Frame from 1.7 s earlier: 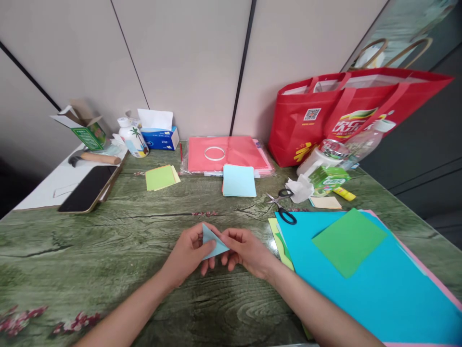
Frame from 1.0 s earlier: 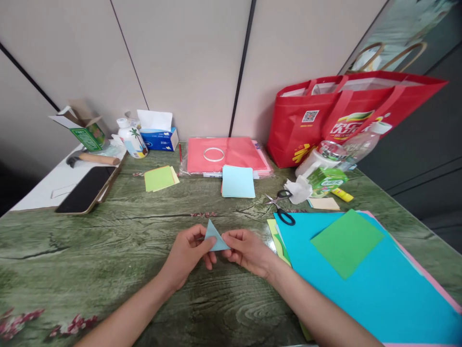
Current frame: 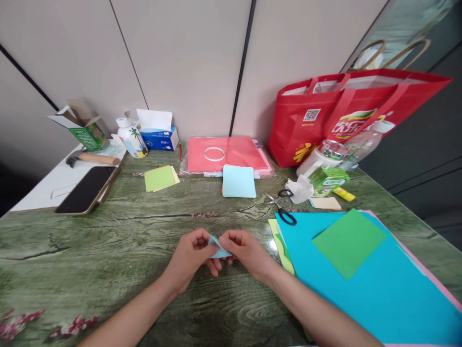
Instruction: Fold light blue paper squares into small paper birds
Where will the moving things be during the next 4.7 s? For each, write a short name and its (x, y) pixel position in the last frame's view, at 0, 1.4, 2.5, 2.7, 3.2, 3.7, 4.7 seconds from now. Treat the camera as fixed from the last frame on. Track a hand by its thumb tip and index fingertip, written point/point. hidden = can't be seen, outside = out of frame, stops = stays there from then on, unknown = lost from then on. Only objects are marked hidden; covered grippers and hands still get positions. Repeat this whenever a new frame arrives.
folded light blue paper: (219, 249) (215, 236) (220, 234) (221, 235) (221, 235) (223, 236) (227, 232)
left hand: (226, 243)/(215, 249) (221, 236)/(213, 244) (219, 231)/(221, 240) (221, 235)/(221, 243) (223, 239)/(220, 249) (226, 241)/(220, 253) (228, 243)/(221, 254)
right hand: (218, 237)/(222, 251) (218, 239)/(228, 238) (224, 236)/(224, 235) (225, 237)/(225, 234) (222, 238)/(225, 235) (223, 238)/(225, 235) (225, 233)/(228, 232)

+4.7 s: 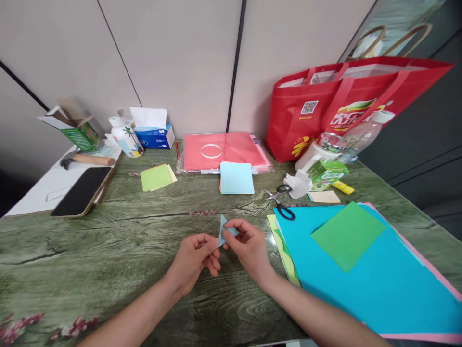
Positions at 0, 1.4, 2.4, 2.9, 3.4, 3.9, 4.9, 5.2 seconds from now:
folded light blue paper: (224, 230) (221, 239) (217, 245) (220, 229) (219, 235) (223, 234) (218, 230) (216, 233)
left hand: (225, 241)/(218, 253) (222, 237)/(220, 247) (219, 236)/(217, 251) (219, 236)/(216, 238) (204, 240)/(212, 239) (210, 240)/(215, 238) stops
right hand: (222, 231)/(225, 230) (220, 238)/(226, 234) (219, 236)/(219, 232) (222, 230)/(225, 230) (214, 244)/(216, 228) (215, 241)/(218, 227) (221, 237)/(215, 229) (220, 240)/(212, 231)

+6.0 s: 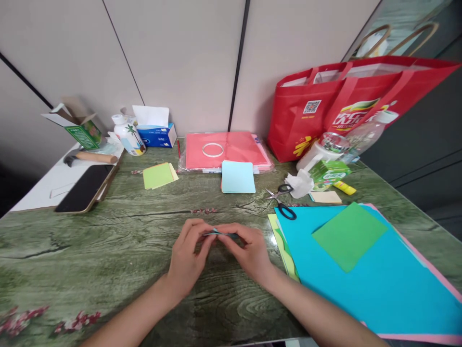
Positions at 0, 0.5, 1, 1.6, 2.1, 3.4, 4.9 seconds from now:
left hand: (211, 235)/(215, 231) (213, 233)/(214, 232) (216, 236)/(215, 227) (222, 241)/(223, 230) (217, 234)/(220, 234) (223, 236)/(220, 236) (223, 234)/(220, 242)
right hand: (220, 236)/(215, 233) (221, 234)/(217, 233) (224, 229)/(222, 231) (221, 235)/(218, 237) (220, 233)/(221, 227) (223, 229)/(225, 227) (220, 232)/(221, 240)

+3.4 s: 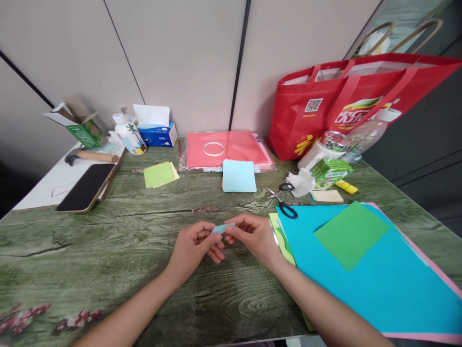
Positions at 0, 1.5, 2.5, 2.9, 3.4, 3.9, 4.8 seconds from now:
left hand: (224, 235)/(220, 235) (224, 233)/(221, 241) (224, 232)/(222, 232) (224, 233)/(222, 235) (215, 240)/(225, 239) (223, 238)/(222, 240) (227, 244)/(223, 244)
right hand: (224, 228)/(226, 226) (221, 230)/(222, 239) (227, 223)/(235, 237) (222, 237)/(227, 237) (221, 240)/(225, 233) (223, 234)/(222, 223) (222, 229)/(227, 234)

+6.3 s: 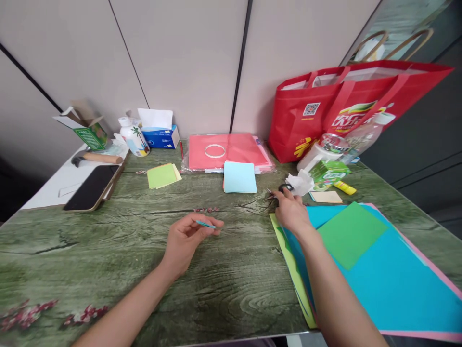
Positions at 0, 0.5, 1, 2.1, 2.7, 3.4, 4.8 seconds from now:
folded light blue paper: (206, 226) (203, 232) (207, 225) (205, 219) (207, 217) (207, 217) (202, 208)
black-handled scissors: (279, 197) (278, 197) (276, 204) (238, 219) (239, 220) (236, 219) (241, 218)
left hand: (215, 227)/(212, 227) (212, 229)/(211, 231) (209, 234)/(213, 224) (203, 222)/(214, 209) (205, 221)/(214, 209) (207, 219)/(212, 207) (209, 214)/(206, 209)
right hand: (282, 208)/(274, 191) (282, 205)/(274, 191) (288, 210)/(277, 198) (242, 224)/(229, 210) (244, 223)/(229, 211) (245, 222)/(230, 213) (239, 225)/(233, 210)

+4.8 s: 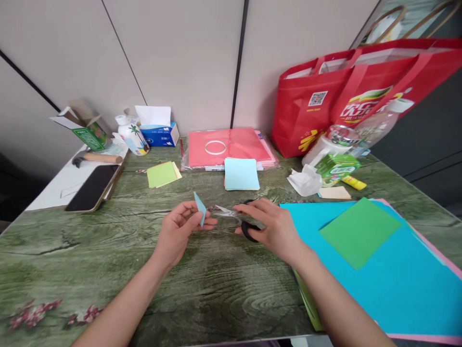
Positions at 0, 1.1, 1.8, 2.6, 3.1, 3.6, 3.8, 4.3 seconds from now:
folded light blue paper: (201, 208) (217, 224) (220, 226) (220, 227) (207, 219) stops
black-handled scissors: (241, 218) (241, 230) (238, 231) (236, 230) (228, 234) stops
left hand: (207, 214)/(204, 209) (221, 229)/(219, 229) (223, 233)/(222, 234) (218, 233)/(219, 235) (214, 221)/(212, 221) stops
right hand: (239, 224)/(234, 209) (226, 233)/(233, 221) (224, 232)/(232, 224) (223, 231)/(231, 224) (216, 243)/(221, 222) (218, 245)/(218, 224) (219, 242)/(218, 224) (223, 237)/(219, 224)

